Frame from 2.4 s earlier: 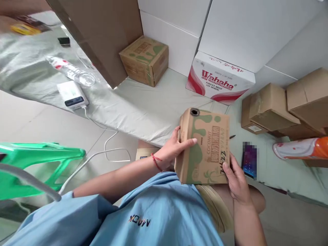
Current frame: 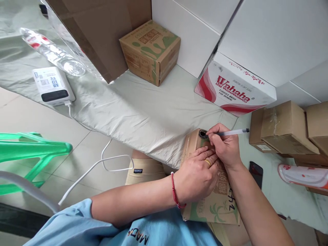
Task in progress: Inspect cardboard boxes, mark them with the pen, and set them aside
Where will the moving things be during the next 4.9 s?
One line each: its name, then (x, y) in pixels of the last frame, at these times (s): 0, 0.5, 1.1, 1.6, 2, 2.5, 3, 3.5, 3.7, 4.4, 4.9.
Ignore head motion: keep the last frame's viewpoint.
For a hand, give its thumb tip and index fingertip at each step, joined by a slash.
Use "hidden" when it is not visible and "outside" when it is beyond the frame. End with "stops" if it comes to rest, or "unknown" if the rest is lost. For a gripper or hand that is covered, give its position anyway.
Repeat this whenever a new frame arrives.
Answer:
brown and green coconut carton with handwritten 2422: (211, 183) (212, 184) (212, 182) (211, 183) (211, 183) (211, 183) (212, 182) (211, 183) (211, 181) (212, 173) (216, 168)
black and clear pen: (228, 133) (230, 134) (232, 131) (230, 131) (231, 131) (231, 132) (228, 133) (227, 133) (235, 132) (234, 158) hidden
left hand: (219, 171)/(220, 165) (219, 171)/(219, 165) (220, 171)/(221, 163) (219, 171)/(221, 163) (219, 171)/(222, 161) (219, 171)/(223, 161) (219, 171)/(221, 164) (219, 171)/(220, 166) (217, 171)/(221, 163) (206, 225)/(217, 201) (217, 213)/(226, 193)
right hand: (210, 134)/(208, 138) (211, 134)/(209, 138) (214, 130)/(213, 133) (213, 129)/(211, 133) (214, 129)/(213, 134) (215, 133)/(214, 136) (209, 129)/(208, 133) (207, 131)/(207, 135) (217, 127)/(216, 131) (241, 167)/(245, 171) (244, 177)/(256, 186)

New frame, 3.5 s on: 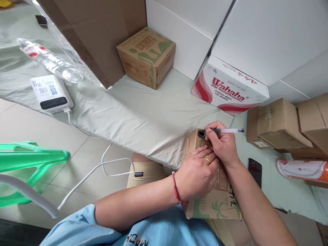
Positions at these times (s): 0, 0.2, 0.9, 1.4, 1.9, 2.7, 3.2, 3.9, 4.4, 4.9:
brown and green coconut carton with handwritten 2422: (212, 180) (212, 179) (213, 171) (216, 166) (220, 168) (222, 170) (222, 170) (220, 170) (227, 162) (264, 157)
black and clear pen: (224, 131) (232, 129) (234, 159) stops
black smartphone: (255, 172) (255, 172) (255, 172) (255, 173) (271, 185) (249, 175) (274, 181) (289, 203) stops
left hand: (219, 168)/(219, 163) (218, 168)/(221, 160) (210, 222)/(219, 197) (219, 209)/(227, 189) (204, 217)/(210, 188) (182, 181)/(182, 171) (185, 170)/(181, 169) (210, 189)/(192, 160) (211, 190)/(193, 154) (252, 203)/(220, 150)
right hand: (206, 130)/(205, 134) (215, 126)/(214, 129) (240, 165)/(245, 168) (244, 174)/(256, 182) (259, 183)/(263, 183) (202, 162)/(224, 152) (256, 174)/(264, 178) (245, 178)/(234, 163) (251, 201)/(227, 175) (292, 193)/(271, 168)

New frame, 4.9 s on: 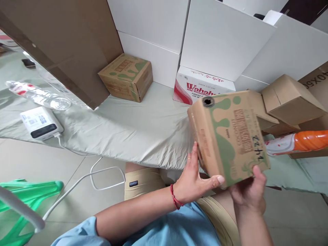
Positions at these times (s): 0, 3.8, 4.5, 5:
brown and green coconut carton with handwritten 2422: (229, 138) (267, 96) stops
brown and green coconut carton: (127, 77) (149, 110) (204, 143) (212, 158)
left hand: (222, 176)/(199, 142) (131, 123)/(140, 124) (164, 148)/(174, 149) (172, 148)/(182, 132)
right hand: (256, 162)/(244, 147) (232, 159)/(234, 160) (260, 168)/(251, 157) (241, 165)/(233, 158)

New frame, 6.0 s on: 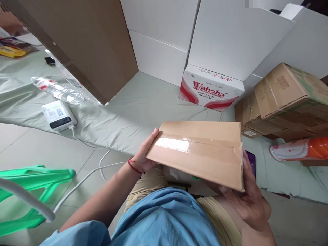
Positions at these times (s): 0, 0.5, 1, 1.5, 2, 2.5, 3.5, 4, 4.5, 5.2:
brown and green coconut carton: (199, 153) (208, 144) (225, 149) (216, 144) (196, 138) (184, 141) (206, 141) (211, 134) (209, 136) (209, 133)
black and clear pen: (225, 153) (225, 153) (225, 153) (225, 153) (225, 153) (225, 153) hidden hidden hidden (254, 160)
left hand: (160, 127)/(172, 137) (155, 120)/(175, 126) (185, 172)/(184, 133) (184, 180)/(195, 156) (161, 140)/(153, 123) (151, 147)/(146, 133) (166, 154)/(159, 142) (181, 149)/(182, 140) (189, 181)/(188, 164) (223, 163)/(230, 158)
right hand: (221, 184)/(239, 158) (238, 171)/(246, 145) (272, 172)/(260, 149) (246, 163)/(250, 151) (220, 173)/(234, 152) (198, 179)/(212, 160) (233, 176)/(240, 156) (201, 159)/(198, 135) (241, 143)/(241, 147) (256, 147)/(257, 157)

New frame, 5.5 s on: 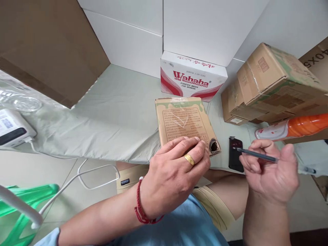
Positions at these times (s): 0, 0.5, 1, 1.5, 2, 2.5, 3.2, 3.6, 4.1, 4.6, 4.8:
black and clear pen: (274, 160) (269, 147) (264, 140) (266, 140) (257, 147) (258, 149) (265, 147) (267, 145) (234, 145) (217, 153) (217, 153)
left hand: (203, 158)/(211, 156) (204, 158)/(210, 155) (205, 158)/(210, 155) (205, 158)/(210, 155) (204, 158)/(210, 154) (205, 158)/(210, 154) (204, 158)/(209, 155) (204, 158)/(209, 155) (204, 158)/(209, 154) (204, 156)/(211, 150) (213, 156)/(219, 150)
right hand: (294, 145)/(254, 148) (240, 140)/(229, 145) (235, 134)/(227, 140) (234, 133)/(227, 139) (228, 140)/(221, 147) (230, 143)/(222, 151) (238, 141)/(230, 148) (235, 136)/(228, 142) (224, 144)/(228, 154) (231, 156)/(245, 156) (228, 156)/(241, 160)

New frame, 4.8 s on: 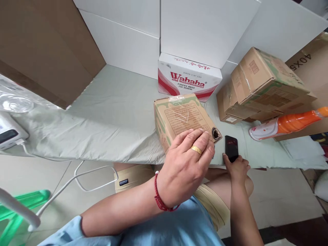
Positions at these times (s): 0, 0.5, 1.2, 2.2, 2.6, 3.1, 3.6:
brown and green coconut carton: (186, 125) (184, 130) (188, 130) (189, 97) (197, 108) (183, 104) (180, 105)
black smartphone: (232, 149) (235, 154) (239, 161) (238, 158) (261, 149) hidden hidden
left hand: (210, 151)/(215, 145) (152, 107)/(175, 105) (160, 149)/(209, 125) (196, 117)/(198, 83) (190, 129)/(208, 102) (177, 122)/(191, 103) (179, 124)/(192, 105)
right hand: (224, 154)/(236, 157) (231, 159)/(237, 161) (235, 164)/(237, 161) (223, 158)/(229, 145) (218, 146)/(235, 133) (208, 134)/(237, 120) (195, 129)/(225, 113)

